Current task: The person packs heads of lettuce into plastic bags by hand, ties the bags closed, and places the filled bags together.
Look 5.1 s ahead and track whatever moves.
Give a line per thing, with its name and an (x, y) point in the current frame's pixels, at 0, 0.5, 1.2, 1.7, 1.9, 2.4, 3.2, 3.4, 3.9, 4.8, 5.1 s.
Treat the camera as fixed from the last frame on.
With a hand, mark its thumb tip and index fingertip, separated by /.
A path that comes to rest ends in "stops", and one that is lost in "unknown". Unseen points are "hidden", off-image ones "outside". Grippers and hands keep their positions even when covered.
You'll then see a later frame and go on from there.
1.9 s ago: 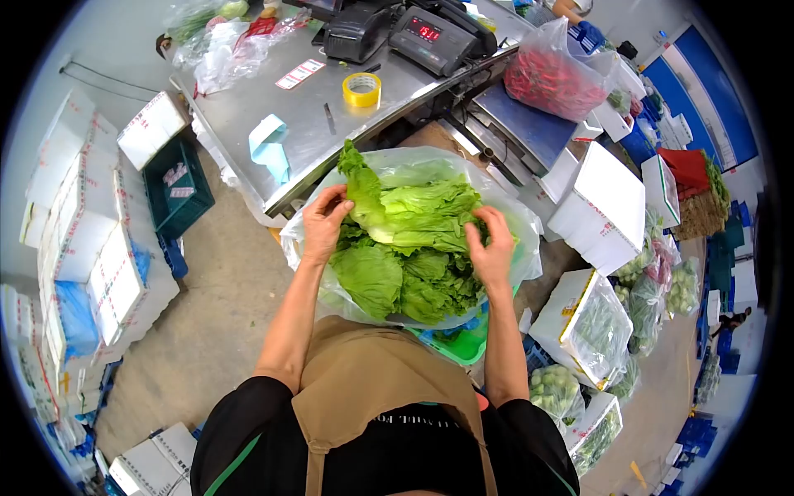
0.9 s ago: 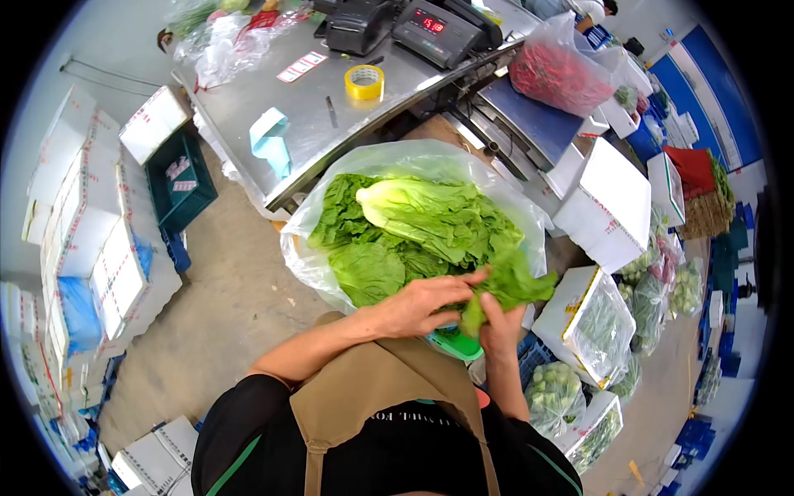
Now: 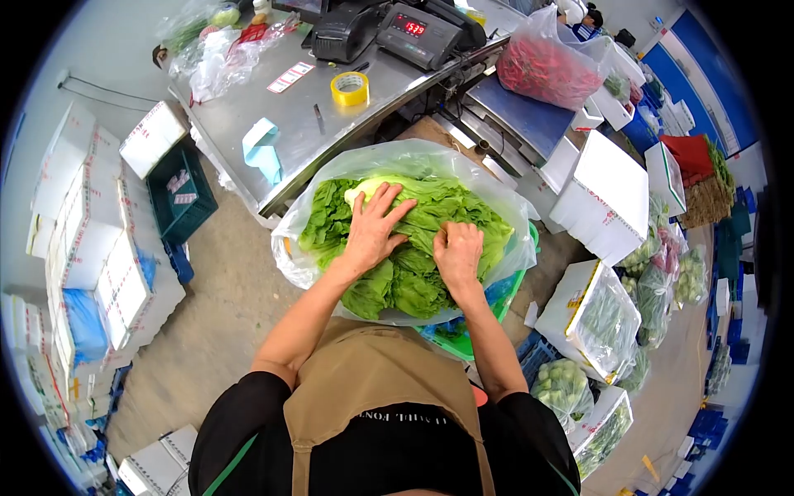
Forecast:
clear plastic bag of lettuce: (406, 233) (406, 233) (405, 233) (409, 234) (411, 234) (416, 232) (419, 218) (419, 225) (418, 231) (411, 230) (404, 229)
head of lettuce: (422, 211) (417, 210) (407, 208) (405, 209) (402, 185) stops
head of lettuce: hidden hidden hidden hidden hidden (463, 222) (463, 222) (463, 222) (473, 252) (441, 259) (454, 266)
left hand: (402, 239)/(414, 202) (360, 233)/(352, 202) (282, 233)/(282, 233) (276, 239)/(291, 240) (303, 264)/(316, 263) (298, 228)/(314, 219) (316, 173)/(327, 178) (310, 195)/(305, 195) (501, 240)/(501, 215) (434, 254)/(440, 195) (479, 253)/(470, 219)
right hand: (443, 232)/(447, 227) (546, 299)/(550, 294) (401, 234)/(390, 178) (409, 220)/(391, 186) (423, 217)/(414, 180) (528, 212)/(522, 208) (521, 177)/(515, 176) (534, 188)/(522, 184) (543, 220)/(533, 212) (537, 217)/(529, 210) (522, 222)/(518, 217)

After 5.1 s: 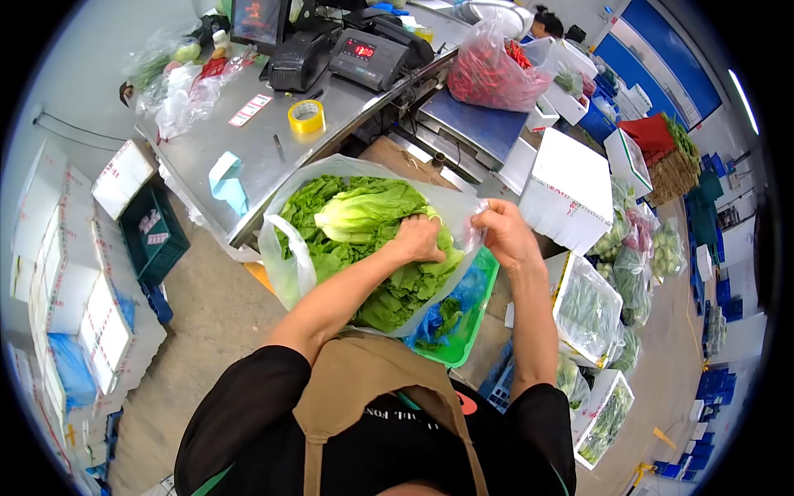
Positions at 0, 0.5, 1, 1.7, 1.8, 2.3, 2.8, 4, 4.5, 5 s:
clear plastic bag of lettuce: (368, 246) (356, 232) (358, 223) (357, 230) (357, 232) (372, 204) (387, 193) (370, 192) (367, 157) (361, 177)
head of lettuce: (416, 270) (393, 249) (387, 251) (387, 251) (387, 251) hidden hidden hidden hidden hidden
left hand: (441, 257)/(430, 227) (422, 260)/(431, 225) (415, 245)/(423, 223) (317, 247)/(330, 240) (327, 237)/(344, 231) (371, 231)/(382, 200) (376, 255)/(375, 265) (346, 223)/(337, 220) (350, 198)/(363, 202) (375, 211)/(385, 211)
right hand: (474, 219)/(469, 215) (449, 186)/(449, 190) (399, 236)/(401, 232) (419, 274)/(417, 285) (410, 257)/(411, 270) (366, 266)/(384, 188) (369, 213)/(336, 185) (422, 250)/(430, 263) (415, 197)/(402, 200) (374, 217)/(379, 199)

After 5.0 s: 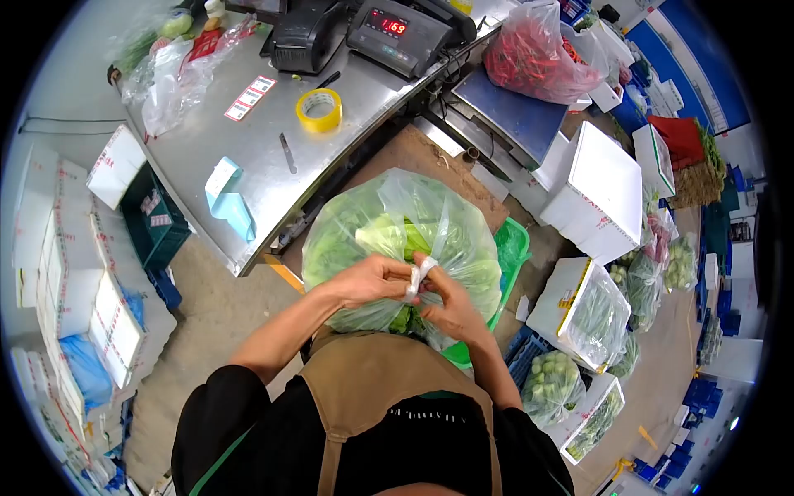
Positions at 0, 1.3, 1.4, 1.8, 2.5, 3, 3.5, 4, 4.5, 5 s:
light blue label backing strip: (228, 197) (228, 197) (228, 197) (228, 197) (228, 197) (228, 197) (235, 201) (338, 260) (355, 289) (272, 248)
small white label sticker: hidden hidden hidden hidden hidden (195, 191) (227, 179) (323, 287) (358, 342) (522, 285)
left hand: (413, 284)/(424, 279) (401, 272)/(404, 266) (405, 275)/(411, 271) (413, 256)/(422, 252) (441, 249)/(455, 244) (250, 202)/(246, 192) (215, 186)/(216, 179) (317, 276)/(324, 265) (360, 321)/(366, 308) (223, 248)/(229, 233)
right hand: (415, 310)/(417, 263) (422, 318)/(429, 319) (421, 313)/(430, 314) (405, 330)/(412, 332) (389, 310)/(399, 313) (403, 319)/(410, 310) (324, 352)/(318, 345) (340, 302)/(337, 290) (379, 321)/(378, 317) (542, 275)/(539, 271)

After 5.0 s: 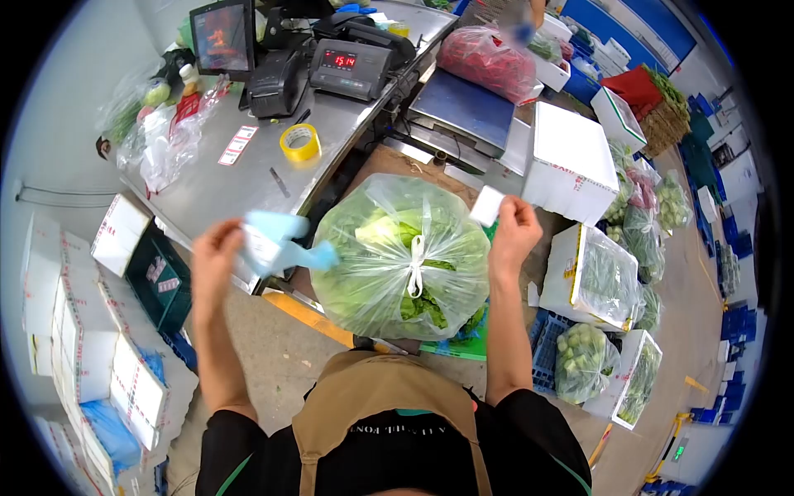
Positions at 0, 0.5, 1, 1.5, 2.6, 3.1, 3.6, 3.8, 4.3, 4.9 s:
clear plastic bag of lettuce: (401, 257) (401, 257) (398, 258) (396, 255) (533, 281) (625, 272) (637, 298) (638, 282) (637, 242) (630, 245)
light blue label backing strip: (279, 243) (214, 238) (214, 238) (214, 238) (214, 238) (214, 238) hidden hidden hidden hidden
small white label sticker: (488, 206) (452, 208) (450, 212) (483, 222) (625, 238) (692, 260) hidden hidden hidden hidden
left hand: (239, 233)/(242, 223) (182, 206)/(171, 203) (421, 288)/(425, 255) (429, 246)/(425, 235) (672, 240)/(668, 252) (716, 240)/(712, 249) (704, 255)/(700, 261) (701, 239)/(697, 243) (697, 203)/(695, 207) (690, 212)/(687, 216)
right hand: (507, 200)/(504, 199) (469, 201)/(472, 189) (444, 170)/(450, 157) (498, 271)/(487, 260) (571, 303)/(556, 309) (636, 285)/(625, 286) (652, 316)/(644, 320) (654, 308)/(645, 313) (649, 263)/(642, 268) (649, 275)/(643, 281)

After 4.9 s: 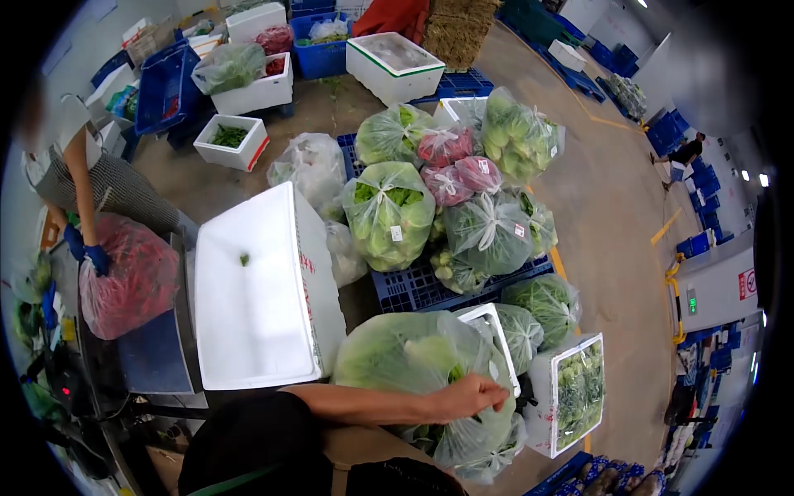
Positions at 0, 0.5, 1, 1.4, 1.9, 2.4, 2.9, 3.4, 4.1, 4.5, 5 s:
clear plastic bag of lettuce: (426, 384) (437, 406) (416, 399) (420, 393) (414, 367) (414, 364) (408, 264) (424, 226) (435, 219) (421, 249) (406, 242)
small white label sticker: hidden (480, 422) (469, 420) (472, 413) (464, 407) (464, 405) hidden hidden hidden hidden hidden
empty white foam box: (267, 288) (267, 288) (260, 287) (265, 185) (280, 39) (345, 99) stops
tied clear bag of lettuce: (388, 216) (388, 216) (388, 216) (388, 216) (388, 216) (388, 209) (387, 215) (391, 208) (374, 193) (373, 202) (364, 200)
left hand: (508, 396)/(496, 413) (471, 442)/(463, 449) (316, 325)/(296, 317) (267, 227)/(251, 230) (368, 112)/(365, 108) (380, 201)/(377, 202) (386, 191)/(381, 195) (389, 182)/(388, 190) (397, 169)/(395, 173) (395, 185)/(389, 191) (320, 240)/(312, 239)
right hand: (461, 448)/(461, 444) (430, 451)/(443, 435) (412, 434)/(422, 432) (413, 425)/(419, 424) (403, 425)/(399, 405) (407, 408)/(402, 411) (430, 314)/(421, 325) (421, 266)/(427, 271) (435, 239)/(437, 236) (396, 257)/(399, 254) (397, 256)/(400, 257)

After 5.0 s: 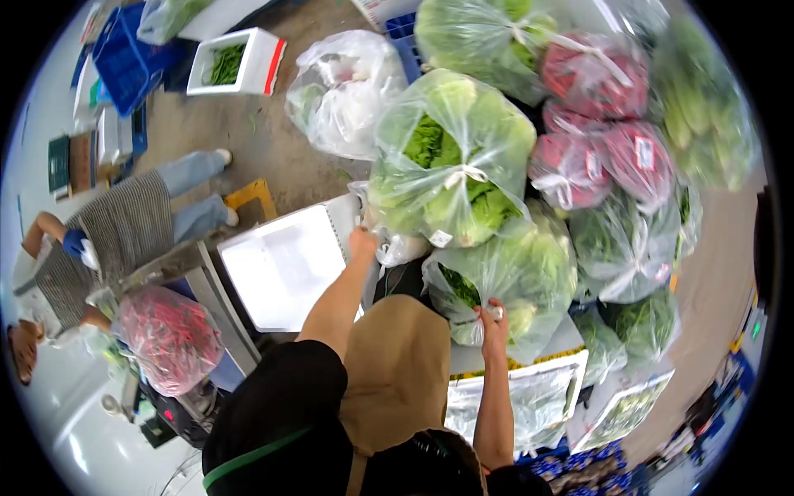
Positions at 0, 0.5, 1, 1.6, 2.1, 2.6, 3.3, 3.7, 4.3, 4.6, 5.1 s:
clear plastic bag of lettuce: (502, 279) (478, 276) (482, 278) (480, 275) (494, 291) (509, 277) stops
tied clear bag of lettuce: (450, 159) (450, 159) (450, 159) (450, 159) (450, 159) (450, 159) (437, 149) (463, 132) (461, 115) (452, 95) (424, 69)
translucent white plastic bag of produce: (391, 232) (384, 221) (377, 223) (382, 224) (326, 292) (270, 333) (246, 202) (249, 151) (270, 158) (215, 120) (200, 67)
left hand: (375, 233)/(364, 227) (377, 248)/(370, 243) (378, 247)/(382, 232) (379, 266)/(376, 259) (314, 340)/(314, 335) (231, 367)/(238, 360) (196, 268)/(201, 262) (209, 210)/(216, 208) (216, 191)/(223, 188) (147, 153)/(160, 152) (67, 67)/(76, 69)
right hand: (482, 309)/(489, 300) (476, 311)/(486, 298) (483, 316)/(494, 300) (481, 314)/(491, 300) (489, 313)/(495, 299) (424, 253)/(418, 227) (429, 186)/(433, 179) (475, 216)/(488, 208) (458, 159)/(463, 153) (445, 158)/(450, 146) (323, 52)/(346, 52)

